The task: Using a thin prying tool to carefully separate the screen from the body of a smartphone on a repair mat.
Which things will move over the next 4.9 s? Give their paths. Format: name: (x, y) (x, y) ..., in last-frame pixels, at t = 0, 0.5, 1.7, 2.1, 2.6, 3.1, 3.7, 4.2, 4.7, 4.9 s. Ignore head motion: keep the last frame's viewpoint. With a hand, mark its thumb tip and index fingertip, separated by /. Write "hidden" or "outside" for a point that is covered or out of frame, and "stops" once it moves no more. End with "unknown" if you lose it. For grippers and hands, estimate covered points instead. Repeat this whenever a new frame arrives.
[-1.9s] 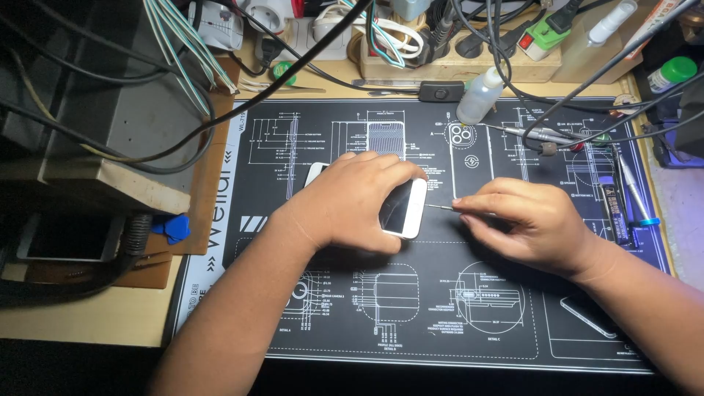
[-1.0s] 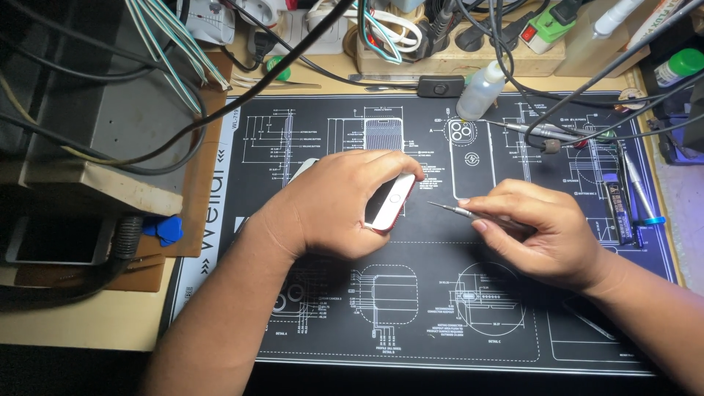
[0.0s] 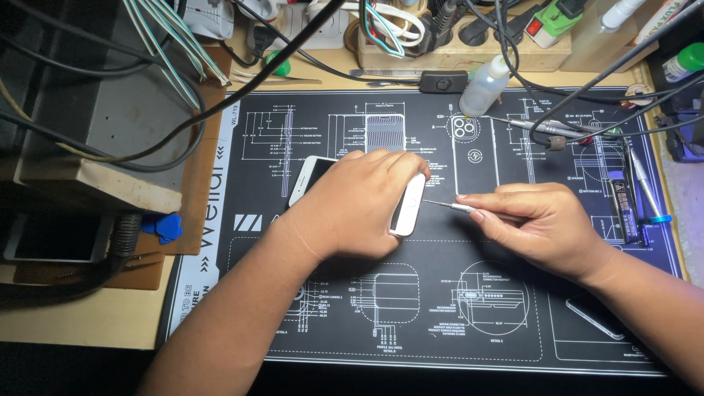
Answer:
silver precision screwdriver with black cap: (484, 212) (483, 213) (485, 210) (485, 206) (484, 207) (484, 205) (483, 206) (484, 208) (505, 198) (510, 198)
left hand: (393, 231)/(422, 179) (393, 230)/(422, 180) (429, 229)/(422, 178) (438, 236)/(419, 179) (438, 237)/(421, 182) (438, 237)/(421, 183) (437, 238)/(421, 182) (435, 236)/(422, 183) (409, 232)/(420, 173) (399, 238)/(420, 176)
right hand: (475, 219)/(459, 200) (474, 218)/(458, 200) (471, 215)/(461, 202) (472, 207)/(461, 204) (465, 214)/(456, 196) (471, 201)/(460, 202) (464, 215)/(454, 201) (471, 212)/(461, 203) (506, 201)/(507, 189) (507, 205)/(512, 196)

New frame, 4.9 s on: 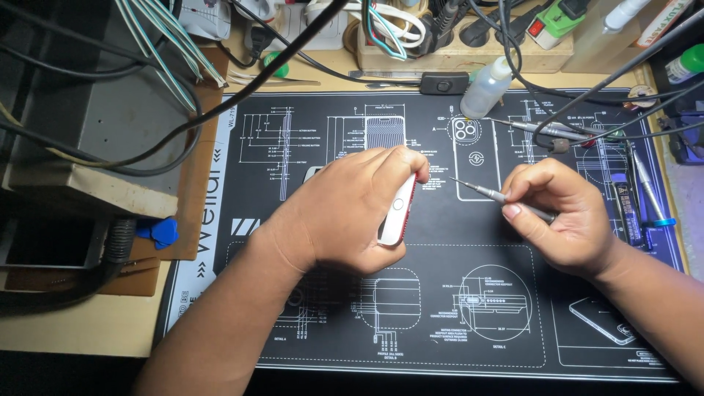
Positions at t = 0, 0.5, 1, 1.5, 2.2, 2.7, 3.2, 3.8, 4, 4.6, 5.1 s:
silver precision screwdriver with black cap: (513, 202) (514, 209) (515, 209) (517, 211) (488, 225) stops
left hand: (400, 244)/(421, 181) (388, 259)/(442, 199) (379, 247)/(443, 192) (401, 254)/(443, 191) (406, 243)/(427, 194) (409, 244)/(427, 195) (410, 241)/(428, 194) (418, 241)/(425, 194) (418, 240)/(424, 192) (419, 246)/(421, 203) (418, 246)/(424, 203)
right hand: (509, 209)/(514, 200) (508, 217)/(510, 208) (509, 218)/(514, 210) (515, 219)/(515, 205) (482, 233)/(461, 212) (482, 233)/(462, 213) (482, 233)/(461, 214) (482, 229)/(464, 219) (481, 231)/(465, 217) (477, 227)/(463, 220) (467, 234)/(459, 220)

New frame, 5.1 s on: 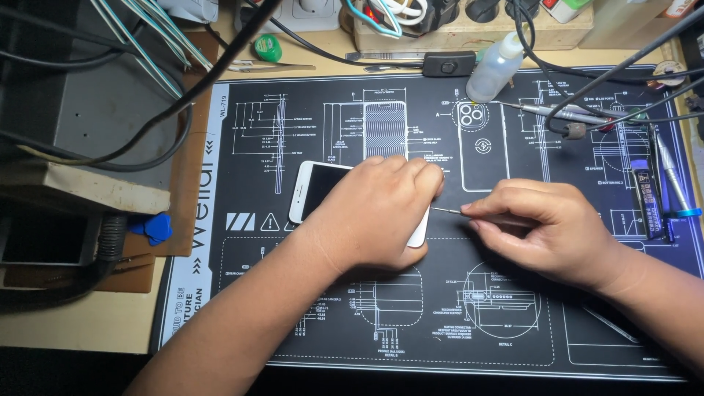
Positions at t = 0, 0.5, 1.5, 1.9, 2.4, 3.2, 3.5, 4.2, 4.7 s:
red iPhone with white front: (361, 204) (360, 201) (363, 191) (397, 207) (407, 213) (418, 218) stops
silver precision screwdriver with black cap: (492, 218) (497, 212) (548, 185) (636, 167) (643, 159) (654, 220) (654, 224) (644, 234) (645, 216)
left hand: (421, 240)/(427, 195) (420, 240)/(430, 178) (438, 199)/(421, 165) (460, 179)/(439, 200) (479, 225)/(480, 204) (481, 221)/(477, 216) (481, 221)/(474, 213) (474, 222)/(481, 213) (476, 221)/(482, 212)
right hand: (473, 228)/(464, 213) (494, 219)/(490, 206) (563, 197)/(550, 182) outside/(682, 147) (616, 175)/(573, 153) (558, 233)/(528, 211) (569, 236)/(545, 209) (553, 243)/(511, 205) (540, 232)/(531, 203)

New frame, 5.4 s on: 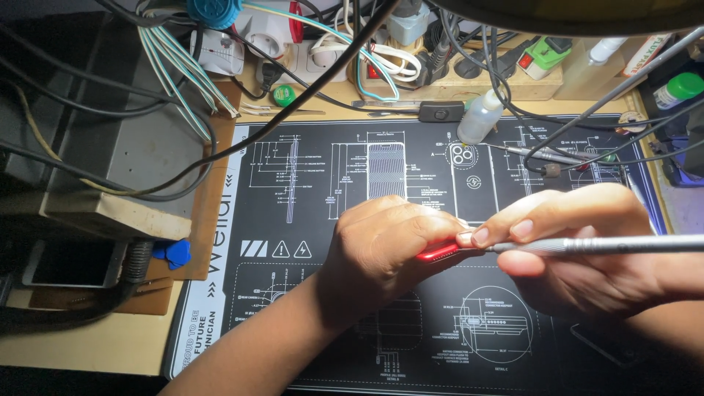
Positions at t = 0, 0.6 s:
right hand: (518, 252)/(525, 232) (511, 254)/(510, 238)

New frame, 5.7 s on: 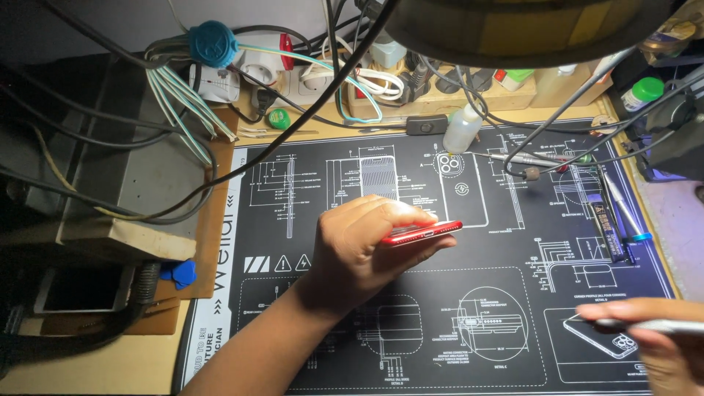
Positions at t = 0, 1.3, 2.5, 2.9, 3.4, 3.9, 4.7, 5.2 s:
red iPhone with white front: (400, 235) (406, 232) (411, 234) (414, 231) stops
silver precision screwdriver with black cap: (660, 327) (553, 208) (557, 243) (565, 217) (550, 205) (549, 206) (547, 203) (547, 198)
left hand: (451, 245)/(429, 228) (457, 235)/(400, 214) (458, 232)/(406, 216) (460, 226)/(408, 211) (458, 225)/(408, 209) (461, 228)/(410, 211) (460, 225)/(408, 211) (459, 222)/(407, 210)
right hand: (648, 319)/(611, 314) (522, 219)/(613, 203) (491, 249)/(483, 228) (502, 242)/(475, 201) (506, 219)/(599, 209) (499, 216)/(617, 211) (503, 228)/(602, 208) (518, 217)/(605, 202)

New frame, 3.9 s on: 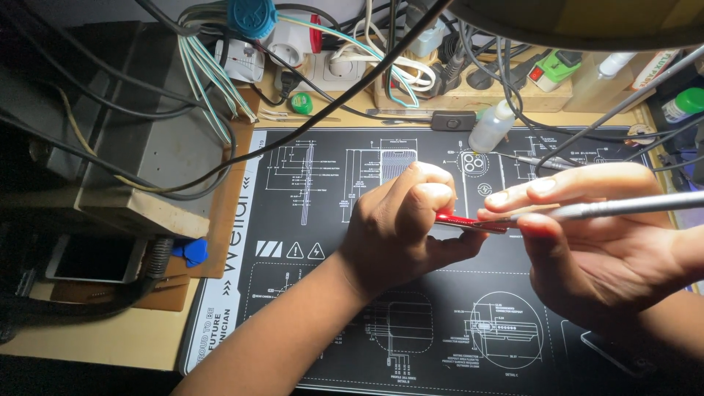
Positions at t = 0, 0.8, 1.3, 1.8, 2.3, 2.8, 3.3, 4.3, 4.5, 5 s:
red iPhone with white front: (445, 225) (445, 225) (444, 225) (445, 224) (431, 232) (408, 254) stops
silver precision screwdriver with black cap: (600, 208) (599, 205) (598, 200) (596, 190) (582, 164) (518, 186) (509, 187) (515, 189) (499, 201) (505, 238)
left hand: (491, 227)/(439, 204) (489, 223)/(437, 204) (487, 221)/(437, 203) (485, 224)/(437, 202) (469, 249)/(443, 194) (450, 276)/(437, 213) (449, 274)/(433, 211) (447, 276)/(433, 212) stops
right hand: (534, 217)/(694, 216) (540, 229)/(671, 212) (556, 219)/(678, 205) (548, 204)/(650, 207) (543, 188)/(679, 120) (506, 194)/(561, 153) (495, 192)/(548, 152) (506, 196)/(557, 141) (500, 221)/(496, 192) (475, 232)/(468, 228)

